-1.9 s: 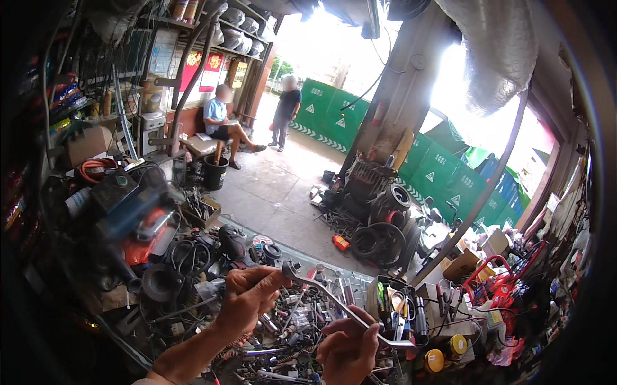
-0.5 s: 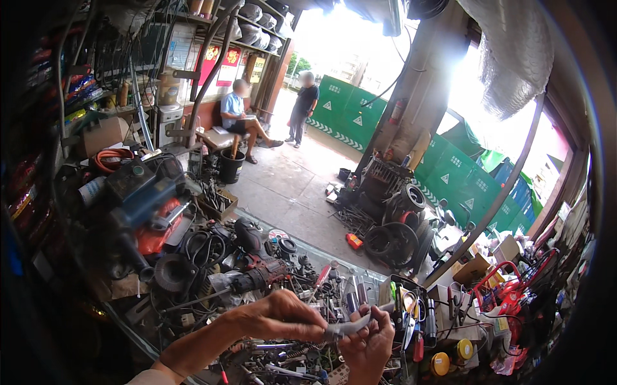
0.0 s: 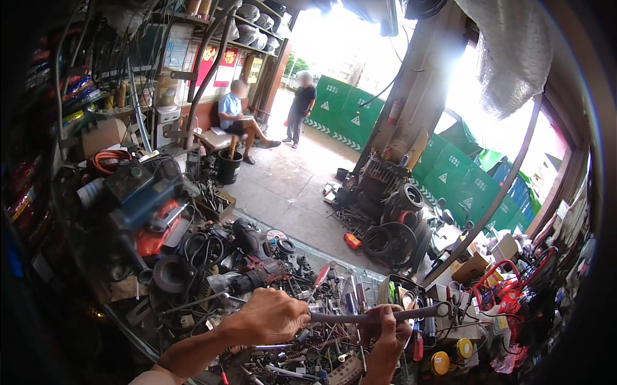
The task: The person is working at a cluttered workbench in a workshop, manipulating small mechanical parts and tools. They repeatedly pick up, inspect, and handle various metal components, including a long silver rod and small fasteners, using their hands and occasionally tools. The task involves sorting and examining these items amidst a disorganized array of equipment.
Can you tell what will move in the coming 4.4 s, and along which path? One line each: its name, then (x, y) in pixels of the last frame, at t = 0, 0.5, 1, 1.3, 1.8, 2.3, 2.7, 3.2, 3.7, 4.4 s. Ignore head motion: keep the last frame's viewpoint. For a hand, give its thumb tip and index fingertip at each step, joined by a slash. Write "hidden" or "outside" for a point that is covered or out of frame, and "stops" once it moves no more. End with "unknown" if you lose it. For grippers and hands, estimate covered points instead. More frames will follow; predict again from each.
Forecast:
silver offset ring wrench: (374, 318) (366, 308) (364, 325) (375, 318) (368, 305) (369, 302) (364, 328) (381, 325) (366, 305) (363, 321)
small bolt with hex nut: (309, 317) (309, 274) (313, 356) (308, 317) (312, 275) (328, 294) (331, 347) (316, 338) (301, 275) (308, 347)
left hand: (308, 320)/(299, 318) (303, 278)/(312, 284) (309, 359)/(303, 356) (309, 320)/(295, 319) (310, 281)/(315, 278) (323, 302)/(333, 300) (320, 349)/(326, 348) (312, 342)/(296, 336) (302, 282)/(304, 279) (301, 345)/(299, 343)
right hand: (390, 305)/(375, 314) (393, 317)/(367, 308) (375, 304)/(360, 310) (387, 303)/(372, 306) (397, 314)/(362, 314) (398, 309)/(384, 303) (378, 301)/(347, 296) (391, 309)/(384, 314) (395, 318)/(374, 302) (385, 301)/(370, 307)

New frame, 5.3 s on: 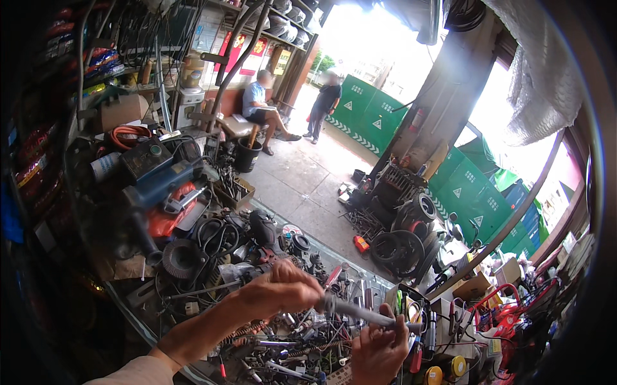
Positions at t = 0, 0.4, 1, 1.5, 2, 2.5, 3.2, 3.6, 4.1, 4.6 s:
silver offset ring wrench: (369, 317) (381, 335) (381, 313) (366, 311) (382, 331) (392, 326) (377, 307) (374, 337) (395, 328) (379, 309)
small bolt with hex nut: (323, 302) (318, 351) (318, 272) (320, 296) (317, 347) (323, 293) (334, 288) (320, 365) (328, 303) (323, 280)
left hand: (312, 296)/(322, 301) (312, 349)/(313, 348) (315, 276)/(316, 279) (309, 292)/(320, 298) (310, 350)/(311, 345) (323, 297)/(320, 297) (322, 292)/(333, 289) (314, 363)/(316, 362) (328, 307)/(324, 304) (310, 278)/(321, 282)
right hand: (401, 316)/(382, 304) (404, 314)/(396, 316) (398, 322)/(390, 307) (399, 311)/(382, 312) (404, 316)/(396, 319) (399, 327)/(404, 317) (403, 314)/(389, 308) (401, 311)/(387, 315) (415, 329)/(409, 326) (411, 322)/(393, 310)

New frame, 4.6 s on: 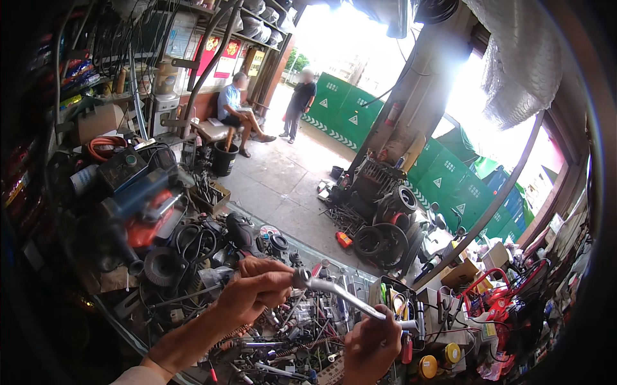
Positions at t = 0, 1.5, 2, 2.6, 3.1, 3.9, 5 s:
silver offset ring wrench: (361, 304) (359, 304) (359, 318) (361, 325) (365, 299) (388, 333) (369, 324)
small bolt with hex nut: (298, 279) (307, 276) (325, 329) (324, 344) (311, 284) (318, 337) (315, 332)
left hand: (285, 278)/(296, 281) (297, 279)/(304, 276) (312, 332)/(324, 323) (311, 345)/(323, 338) (299, 283)/(310, 284) (313, 338)/(313, 337) (303, 326)/(315, 327)
right hand: (394, 316)/(374, 304) (390, 308)/(372, 300) (383, 305)/(371, 303) (384, 305)/(372, 305) (392, 314)/(379, 302) (394, 322)/(396, 321) (398, 316)/(383, 308)

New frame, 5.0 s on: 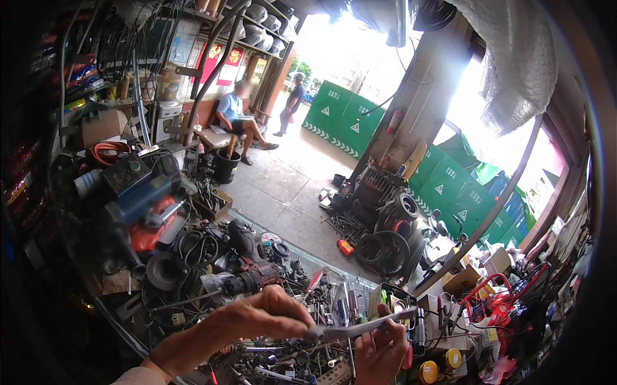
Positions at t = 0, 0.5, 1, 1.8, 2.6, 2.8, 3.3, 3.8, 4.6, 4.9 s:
silver offset ring wrench: (366, 327) (379, 336) (356, 307) (370, 324) (363, 332) (365, 340) (374, 322) (351, 313) (383, 348) (383, 350)
small bolt with hex nut: (312, 334) (311, 355) (298, 271) (304, 303) (316, 356) (306, 371) (307, 291) (312, 304) (307, 358) (307, 355)
left hand: (300, 329)/(312, 330) (308, 357)/(306, 354) (291, 274)/(299, 274) (303, 308)/(302, 304) (306, 352)/(314, 352) (299, 367)/(303, 367) (301, 298)/(302, 293) (299, 306)/(308, 303) (301, 358)/(304, 355) (301, 358)/(305, 350)
right hand: (394, 319)/(379, 312) (399, 317)/(390, 317) (386, 329)/(378, 312) (401, 322)/(388, 320) (389, 311)/(374, 310) (392, 313)/(378, 319) (400, 326)/(387, 316) (384, 313)/(369, 307) (411, 326)/(396, 335) (407, 333)/(395, 344)

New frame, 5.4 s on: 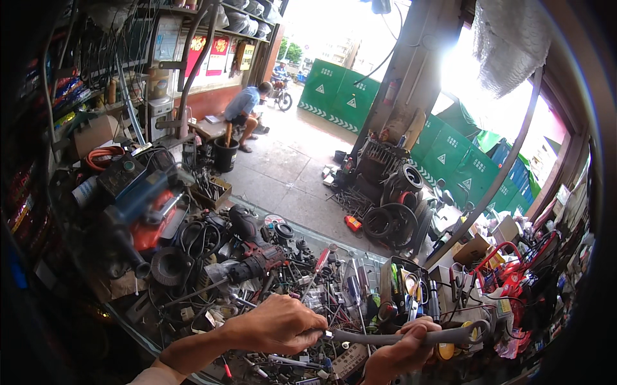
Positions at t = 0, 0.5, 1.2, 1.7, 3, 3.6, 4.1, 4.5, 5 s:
silver offset ring wrench: (403, 338) (355, 289) (330, 323) (331, 332) stops
small bolt with hex nut: (326, 333) (330, 302) (326, 291) (331, 302) (334, 308) stops
left hand: (318, 336)/(325, 325) (318, 307)/(331, 296) (317, 296)/(317, 293) (323, 305)/(324, 303) (326, 311)/(324, 312) stops
right hand: (414, 322)/(411, 322) (347, 294)/(352, 303) (335, 298)/(340, 299) (340, 306)/(337, 300) (343, 304)/(338, 314) (337, 310)/(338, 314) (339, 308)/(339, 314) (336, 310)/(337, 313) (337, 307)/(334, 315)

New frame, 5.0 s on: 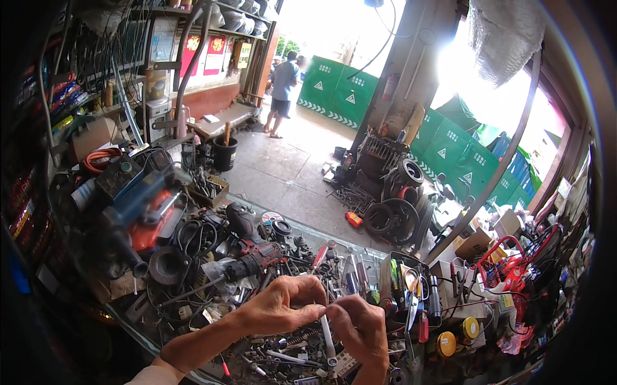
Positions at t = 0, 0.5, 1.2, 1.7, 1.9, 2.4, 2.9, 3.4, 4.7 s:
small bolt with hex nut: (327, 309) (330, 308) (342, 294) (339, 310) (341, 318) (340, 310) (336, 307) (337, 305) (333, 301)
left hand: (324, 311)/(324, 307) (322, 310)/(325, 307) (329, 299)/(334, 295) (329, 312)/(333, 308) (334, 318)/(337, 315) (330, 312)/(335, 308) (329, 308)/(331, 307) (328, 307)/(331, 308) (326, 302)/(328, 304)
right hand: (334, 305)/(331, 313) (329, 307)/(330, 314) (346, 302)/(350, 293) (349, 303)/(347, 313) (348, 303)/(348, 314) (343, 305)/(342, 311) (345, 305)/(345, 308) (345, 301)/(343, 307) (349, 296)/(341, 306)

